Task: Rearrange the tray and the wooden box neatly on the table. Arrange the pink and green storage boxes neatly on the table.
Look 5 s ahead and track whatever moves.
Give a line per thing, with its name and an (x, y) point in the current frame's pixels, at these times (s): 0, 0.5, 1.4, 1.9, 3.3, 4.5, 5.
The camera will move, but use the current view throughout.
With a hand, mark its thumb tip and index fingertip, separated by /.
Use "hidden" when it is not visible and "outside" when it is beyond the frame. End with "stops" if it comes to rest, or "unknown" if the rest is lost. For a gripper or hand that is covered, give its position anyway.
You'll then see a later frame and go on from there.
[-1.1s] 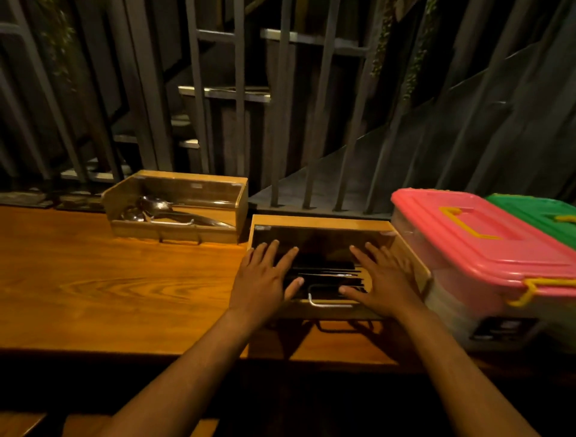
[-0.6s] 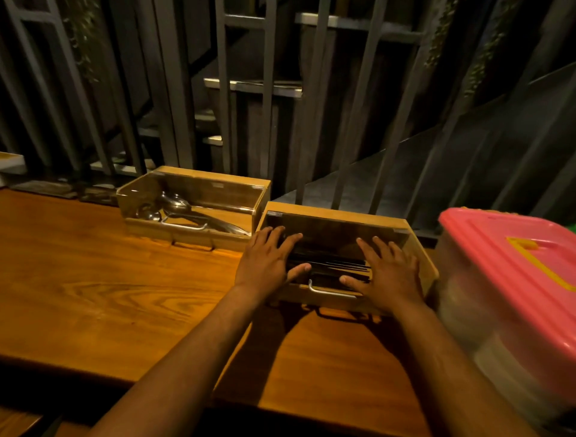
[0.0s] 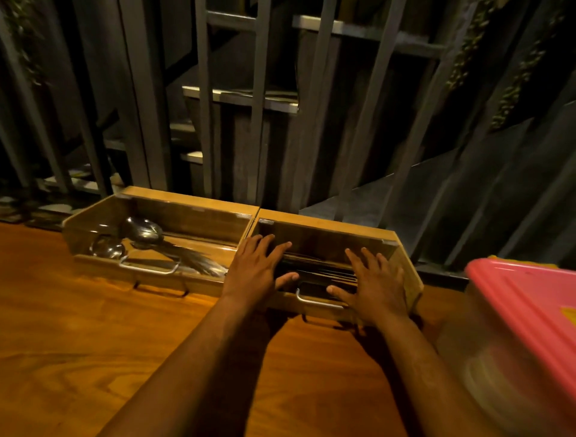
wooden chopstick box with clear lid: (325, 266) (326, 268) (343, 285) stops
storage box with pink lid: (522, 342) (522, 342) (492, 352) (476, 336) (481, 300) outside outside
left hand: (296, 270)/(285, 241) (301, 274)/(289, 244) outside outside outside/(574, 318) outside outside
right hand: (329, 283)/(350, 245) (336, 292)/(352, 249) outside outside outside outside outside

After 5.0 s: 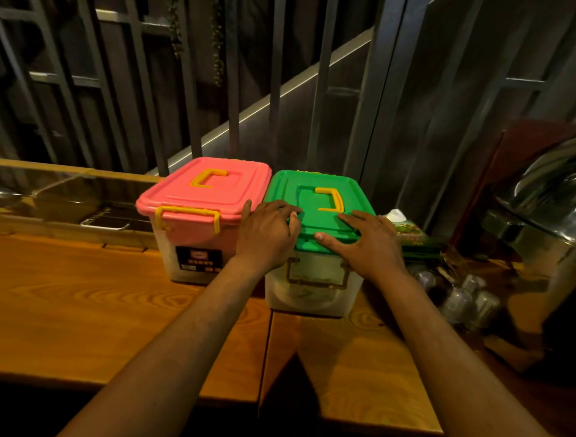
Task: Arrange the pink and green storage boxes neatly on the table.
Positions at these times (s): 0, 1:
storage box with green lid: (315, 241) (314, 229)
right hand: (320, 234)/(341, 216) (319, 220)/(340, 204)

